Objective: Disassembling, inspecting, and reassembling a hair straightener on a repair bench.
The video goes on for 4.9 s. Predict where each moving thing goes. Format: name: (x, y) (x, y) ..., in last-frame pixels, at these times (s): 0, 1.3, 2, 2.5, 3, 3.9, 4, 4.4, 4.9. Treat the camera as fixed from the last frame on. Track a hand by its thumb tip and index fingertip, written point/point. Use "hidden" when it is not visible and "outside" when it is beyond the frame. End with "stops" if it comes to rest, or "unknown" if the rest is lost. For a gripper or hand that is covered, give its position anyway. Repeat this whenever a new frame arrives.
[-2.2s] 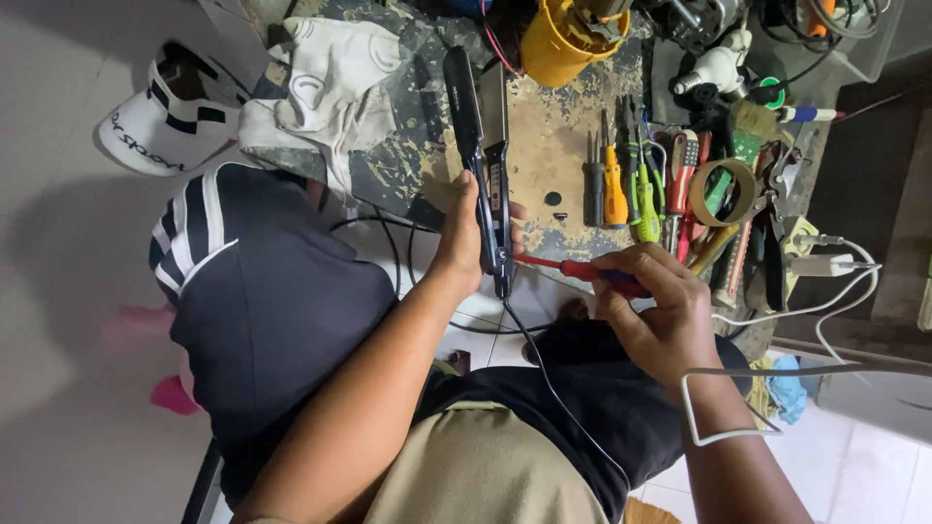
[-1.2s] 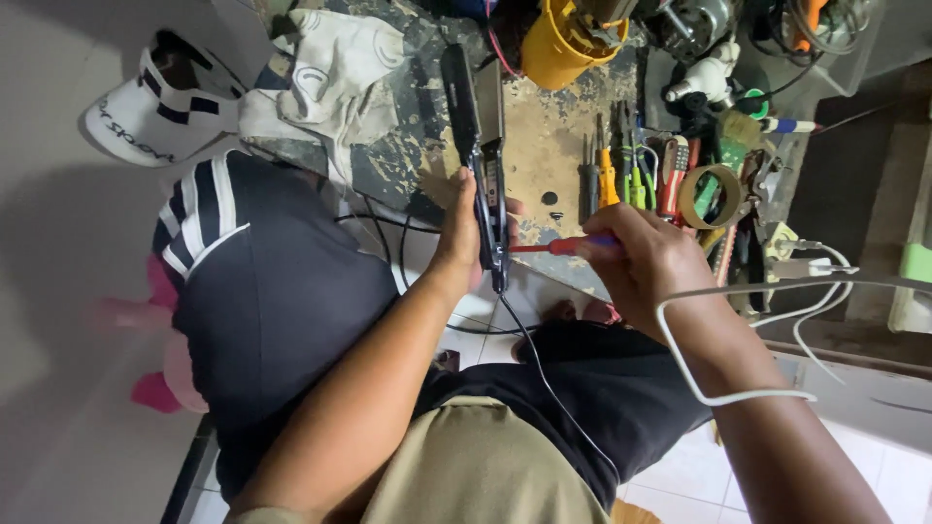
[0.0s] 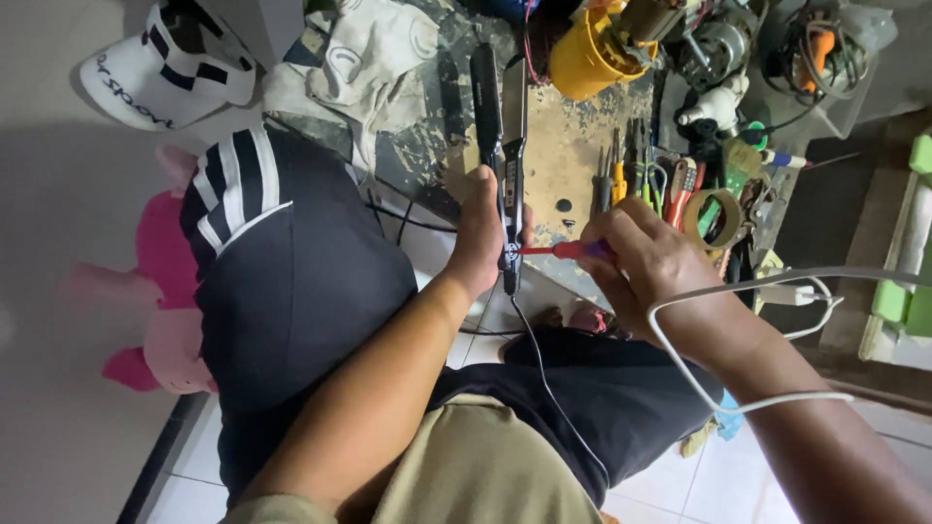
black hair straightener: (504, 166) (498, 166) (518, 170) (520, 176) (524, 179) (475, 182) stops
red and blue screwdriver: (577, 250) (588, 252) (573, 277) (554, 276) (552, 273) (586, 309) (589, 303) (576, 280) (577, 264)
left hand: (482, 167)/(508, 191) (486, 165)/(507, 188) (532, 202)/(491, 158) (530, 244)/(498, 182) (534, 246)/(519, 184) (502, 269)/(494, 263) (497, 267)/(494, 265) (506, 257)/(503, 258) (510, 262)/(507, 264)
right hand: (586, 259)/(592, 245) (599, 267)/(589, 246) (551, 284)/(558, 275) (536, 270)/(538, 270) (522, 278)/(540, 258) (584, 324)/(579, 294) (584, 316)/(578, 286) (578, 291)/(568, 271) (586, 276)/(570, 260)

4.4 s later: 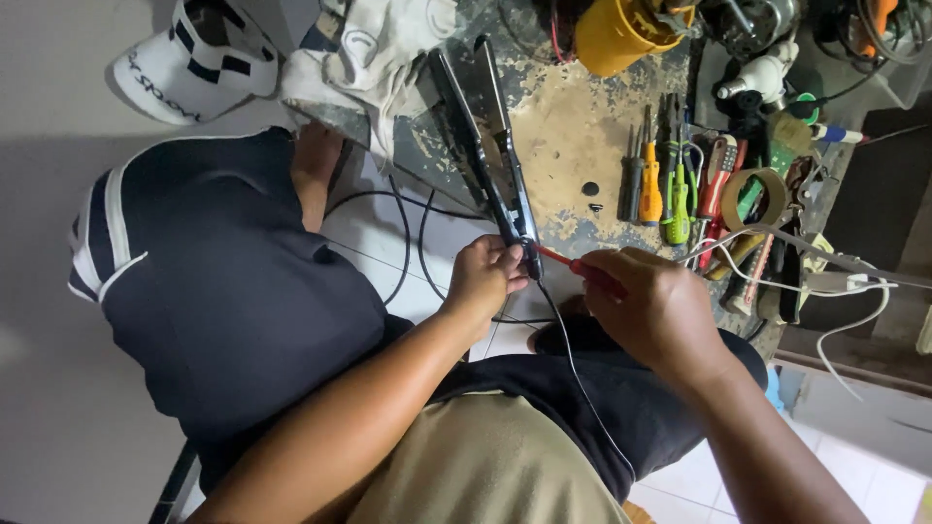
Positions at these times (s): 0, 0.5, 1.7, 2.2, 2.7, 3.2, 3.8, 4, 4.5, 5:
red and blue screwdriver: (593, 274) (596, 257) (593, 251) (582, 246) (571, 240) (561, 244) (688, 190) (674, 167) (669, 207) (669, 207)
small round black cap: (590, 189) (590, 189) (590, 189) (590, 189) (590, 189) (590, 189) (590, 189) (590, 189) (551, 218) (534, 246)
left hand: (517, 244)/(515, 243) (521, 250)/(519, 251) (523, 250)/(520, 249) (520, 251)/(519, 252) (520, 247)/(512, 250) (517, 244)/(511, 246) (521, 249)/(510, 250) (523, 252)/(511, 247) (517, 255)/(504, 247) (515, 254)/(486, 233)
right hand: (594, 286)/(584, 265) (603, 270)/(586, 252) (604, 265)/(583, 245) (534, 259)/(546, 251) (576, 243)/(591, 259) (571, 246)/(578, 249) (688, 196)/(696, 189) (654, 196)/(660, 180) (556, 227)/(561, 219) (542, 251)/(543, 244)

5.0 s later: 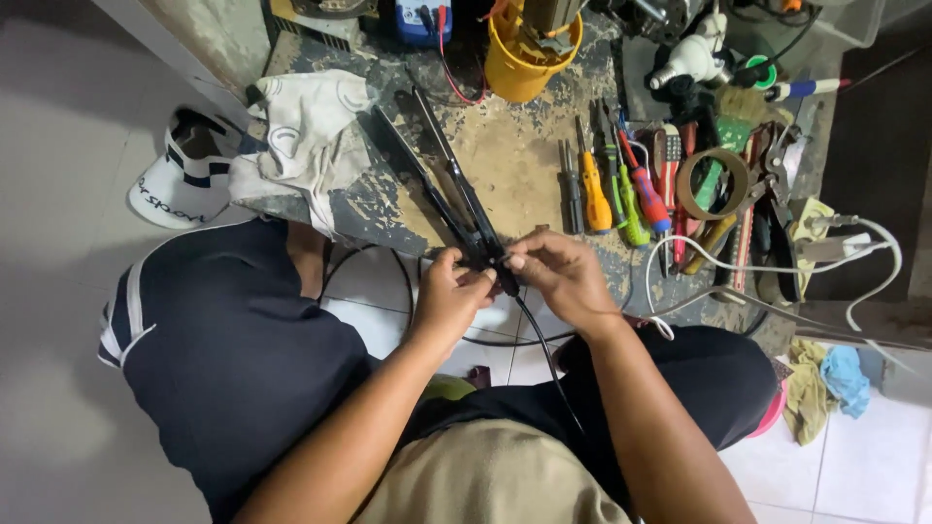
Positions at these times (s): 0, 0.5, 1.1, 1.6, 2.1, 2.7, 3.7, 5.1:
black hair straightener: (449, 192) (447, 195) (452, 186) (450, 187) (449, 185) (448, 187) (454, 188) (459, 238)
left hand: (491, 271)/(468, 257) (490, 277)/(466, 259) (495, 273)/(471, 255) (492, 273)/(469, 252) (497, 274)/(472, 255) (498, 275)/(475, 255) (490, 261)/(475, 257) (419, 214)/(466, 220)
right hand: (508, 263)/(509, 256) (507, 288)/(515, 283) (503, 262)/(498, 254) (504, 267)/(492, 257) (501, 267)/(495, 255) (499, 265)/(499, 265) (497, 262)/(501, 249) (459, 327)/(475, 284)

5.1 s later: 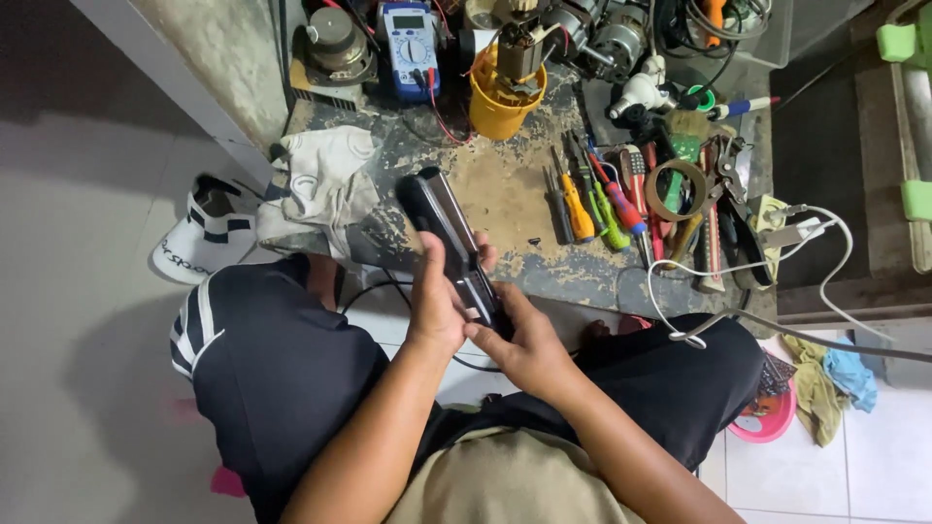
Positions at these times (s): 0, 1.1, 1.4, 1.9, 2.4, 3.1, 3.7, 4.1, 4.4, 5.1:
black hair straightener: (459, 250) (496, 257) (404, 236) (386, 227) (256, 152) (444, 198) (501, 238) (516, 269) (528, 281) (551, 300)
left hand: (423, 232)/(462, 237) (502, 264)/(518, 248) (334, 204)/(402, 188) (308, 179)/(364, 186) (132, 98)/(210, 114) (442, 166)/(446, 157) (505, 232)/(514, 213) (465, 237)/(498, 200) (460, 240)/(485, 195) (405, 234)/(486, 193)
right hand: (466, 327)/(476, 290) (512, 326)/(524, 274) (560, 370)/(553, 372) (585, 398)/(578, 391) (804, 396)/(798, 389) (679, 365)/(682, 344) (526, 299)/(515, 278) (530, 334)/(555, 291) (546, 328)/(570, 297) (548, 324)/(567, 293)

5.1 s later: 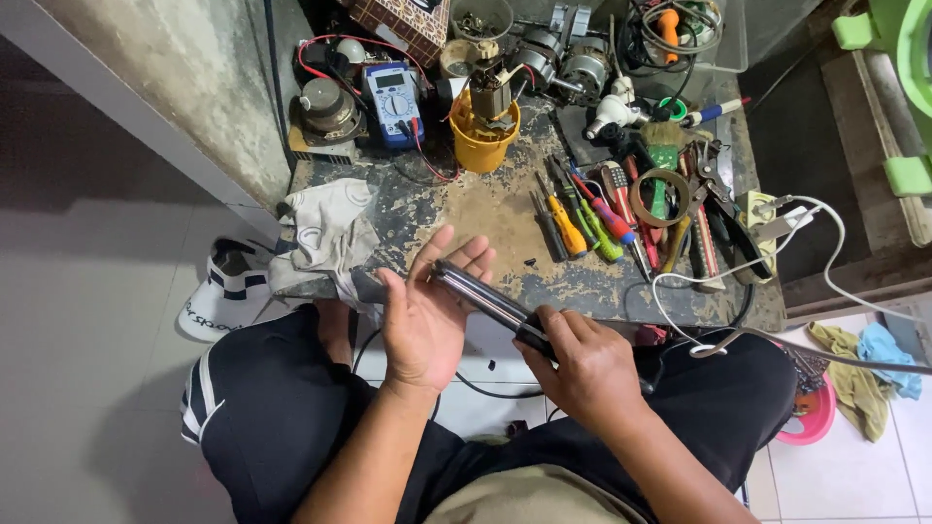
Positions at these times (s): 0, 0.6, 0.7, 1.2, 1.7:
black hair straightener: (521, 319) (515, 308) (506, 303) (476, 292) (458, 278)
left hand: (369, 270)/(446, 224) (485, 292)/(473, 259) (468, 280)/(461, 250) (428, 266)/(421, 235) (424, 271)/(452, 241)
right hand: (522, 342)/(535, 310) (521, 346)/(539, 290) (529, 361)/(536, 296) (528, 354)/(525, 348) (502, 355)/(495, 345)

